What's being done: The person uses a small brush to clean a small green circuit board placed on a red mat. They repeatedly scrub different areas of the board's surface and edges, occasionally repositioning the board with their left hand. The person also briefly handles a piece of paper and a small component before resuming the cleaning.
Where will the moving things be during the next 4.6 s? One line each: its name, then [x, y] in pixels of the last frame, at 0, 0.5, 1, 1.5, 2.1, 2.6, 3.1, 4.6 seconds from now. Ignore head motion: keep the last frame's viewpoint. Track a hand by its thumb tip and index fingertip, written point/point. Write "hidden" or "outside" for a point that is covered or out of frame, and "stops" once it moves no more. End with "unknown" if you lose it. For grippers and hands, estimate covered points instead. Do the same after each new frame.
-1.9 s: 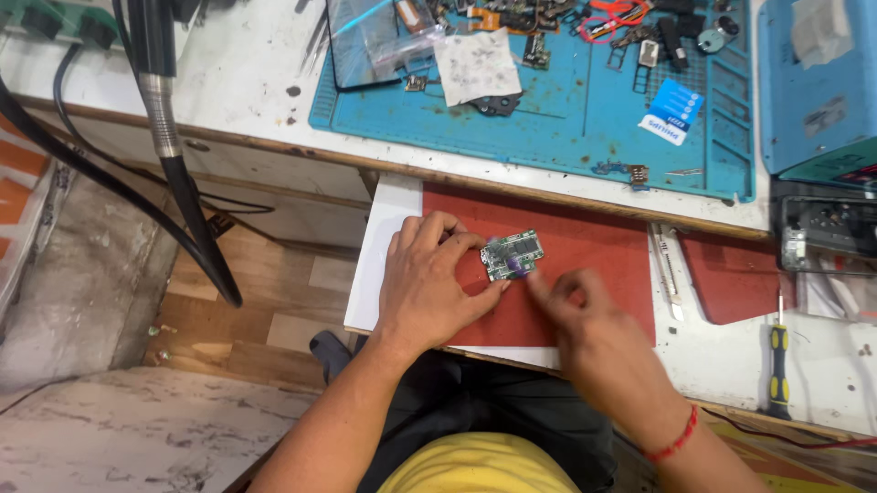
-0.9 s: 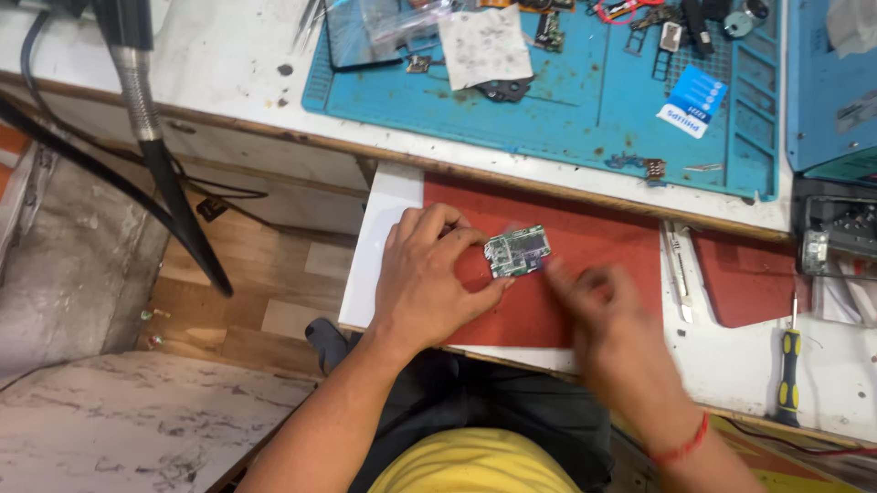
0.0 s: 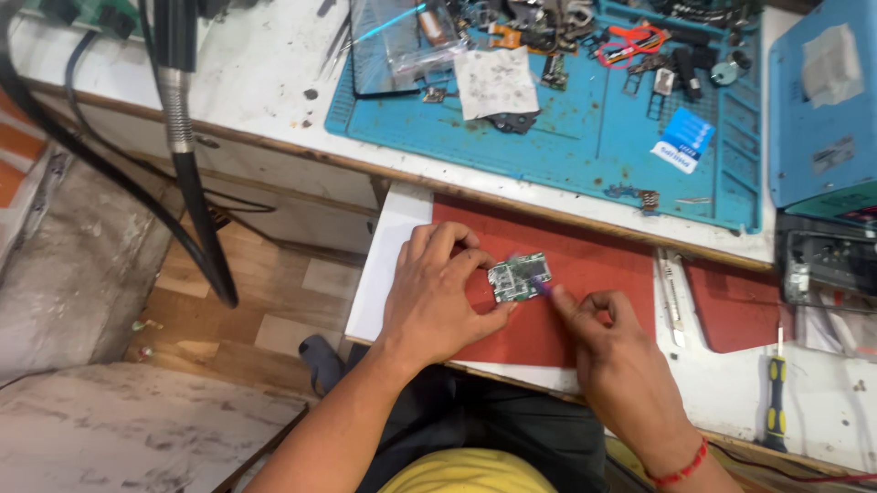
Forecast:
small purple-handled brush: [543, 285] [554, 267] [516, 302] [528, 289] [549, 270] [530, 302] [530, 291] [509, 276]
right hand: [586, 338]/[558, 291] [587, 325]/[568, 276] [565, 356]/[531, 311] [576, 348]/[546, 299] [590, 329]/[565, 280] [580, 362]/[544, 310] [577, 354]/[546, 304] [564, 334]/[532, 286]

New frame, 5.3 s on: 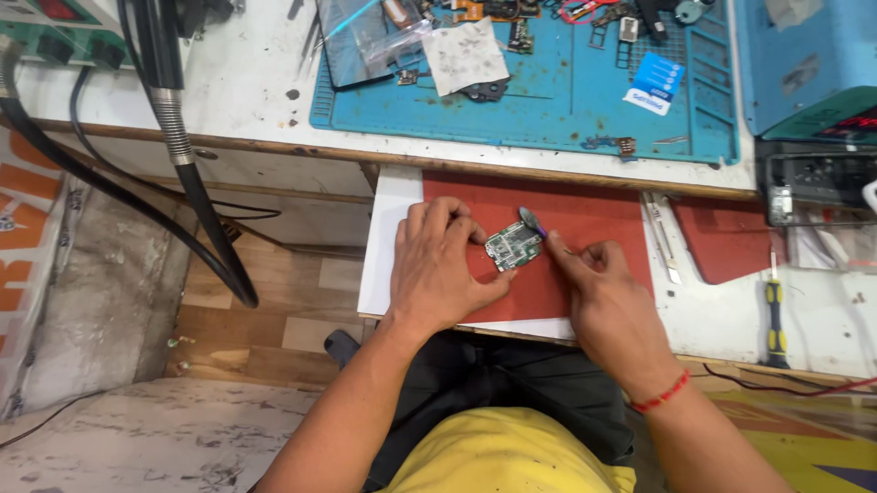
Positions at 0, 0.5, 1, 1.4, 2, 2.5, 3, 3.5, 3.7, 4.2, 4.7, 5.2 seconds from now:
small purple-handled brush: [539, 230] [532, 229] [535, 231] [533, 239] [534, 248] [534, 242] [540, 247] [541, 241] [526, 246] [530, 232] [539, 232] [525, 226]
left hand: [508, 279]/[478, 246] [500, 274]/[469, 241] [501, 272]/[478, 241] [502, 271]/[479, 240] [497, 270]/[478, 235] [498, 271]/[479, 238] [501, 267]/[482, 231] [498, 270]/[481, 234] [500, 267]/[480, 233] [497, 272]/[479, 231] [499, 274]/[481, 223] [499, 275]/[470, 234]
right hand: [580, 282]/[554, 231] [573, 277]/[545, 233] [578, 286]/[548, 236] [583, 290]/[548, 241] [587, 298]/[551, 247] [577, 289]/[547, 238] [590, 298]/[552, 239] [602, 288]/[558, 241] [580, 294]/[540, 244] [585, 275]/[545, 232] [588, 297]/[548, 248] [570, 277]/[538, 231]

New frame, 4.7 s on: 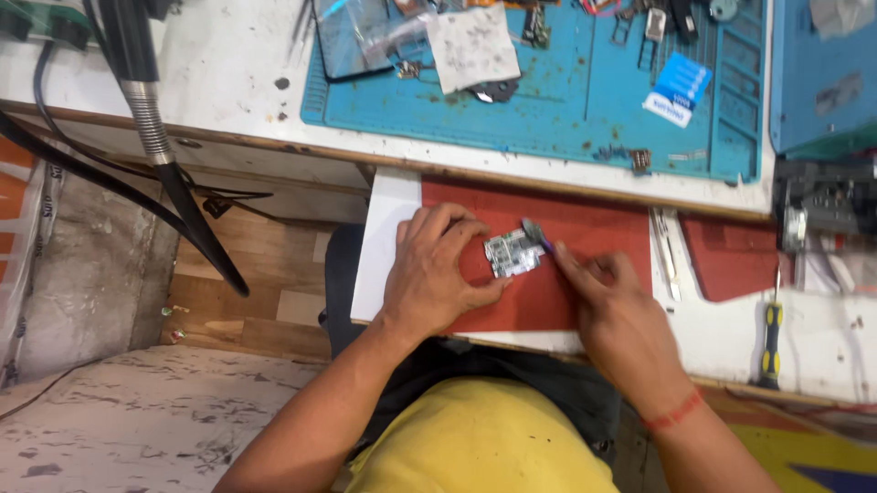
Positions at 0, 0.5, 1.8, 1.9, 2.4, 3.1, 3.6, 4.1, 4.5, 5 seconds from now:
small purple-handled brush: [543, 242] [528, 236] [509, 263] [551, 250] [542, 238] [534, 245] [524, 261] [522, 270] [547, 248] [538, 250]
left hand: [499, 286]/[483, 234] [499, 287]/[471, 244] [506, 290]/[481, 245] [505, 290]/[483, 245] [503, 289]/[476, 256] stops
right hand: [590, 312]/[551, 260] [573, 291]/[542, 242] [570, 317]/[524, 264] [602, 302]/[568, 250] [588, 295]/[562, 241] [583, 304]/[550, 247] [583, 321]/[538, 260] [573, 331]/[536, 270] [589, 303]/[560, 246] [583, 297]/[548, 247]

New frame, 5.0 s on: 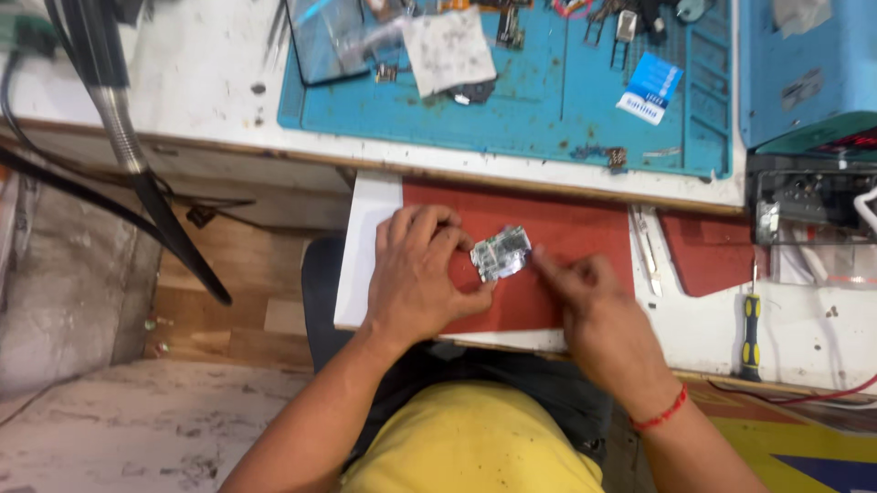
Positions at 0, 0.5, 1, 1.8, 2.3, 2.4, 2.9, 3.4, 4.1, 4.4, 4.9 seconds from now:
small purple-handled brush: [528, 251] [526, 247] [530, 235] [501, 282] [509, 278] [506, 246] [537, 256] [531, 233] [533, 257] [499, 263] [501, 279]
right hand: [573, 297]/[537, 248] [570, 296]/[536, 250] [572, 290]/[541, 239] [556, 336]/[510, 283] [554, 330]/[518, 277] [561, 306]/[524, 255] [583, 310]/[552, 258] [573, 287]/[548, 233] [575, 319]/[540, 260] [548, 313]/[511, 265] [560, 331]/[518, 277]

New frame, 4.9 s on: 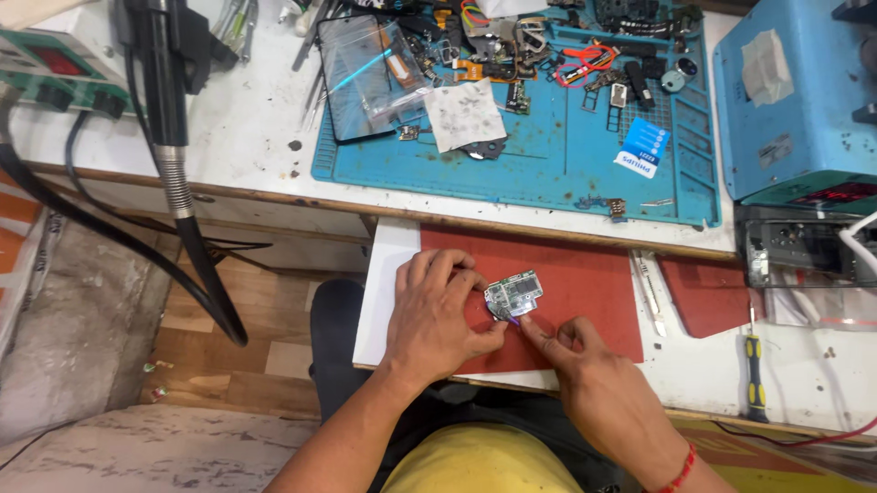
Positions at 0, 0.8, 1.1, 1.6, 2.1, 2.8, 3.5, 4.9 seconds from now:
small purple-handled brush: [510, 318] [531, 310] [496, 312] [501, 316] [533, 292] [521, 291] [523, 297] [530, 318]
right hand: [569, 368]/[526, 315] [578, 356]/[543, 300] [556, 364]/[508, 308] [554, 364]/[512, 314] [578, 349]/[547, 297] [569, 346]/[536, 297] [573, 345]/[534, 298] [579, 372]/[546, 312]

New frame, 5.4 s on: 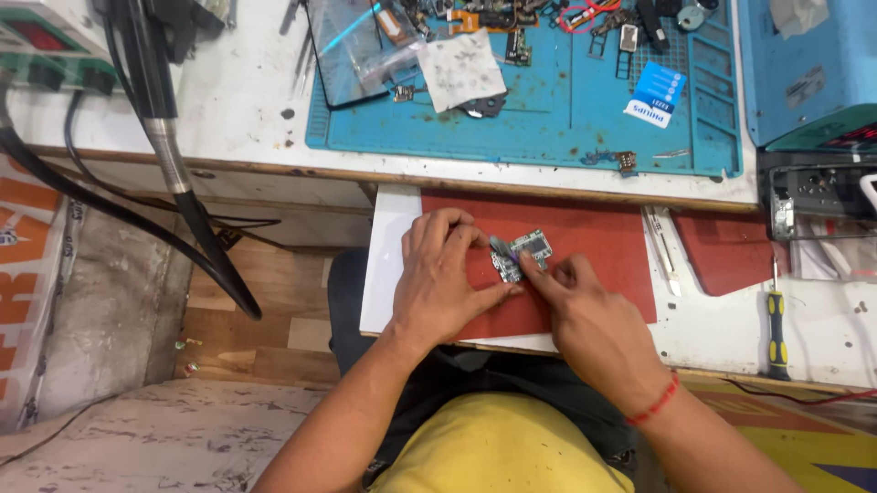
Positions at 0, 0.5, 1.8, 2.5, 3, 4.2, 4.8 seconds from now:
small purple-handled brush: [510, 253] [549, 252] [526, 282] [518, 270] [509, 276] [517, 276] [536, 248]
right hand: [570, 308]/[533, 261] [597, 301]/[563, 246] [583, 345]/[542, 286] [574, 321]/[527, 269] [562, 325]/[521, 277] [573, 333]/[527, 275] [579, 319]/[548, 268]

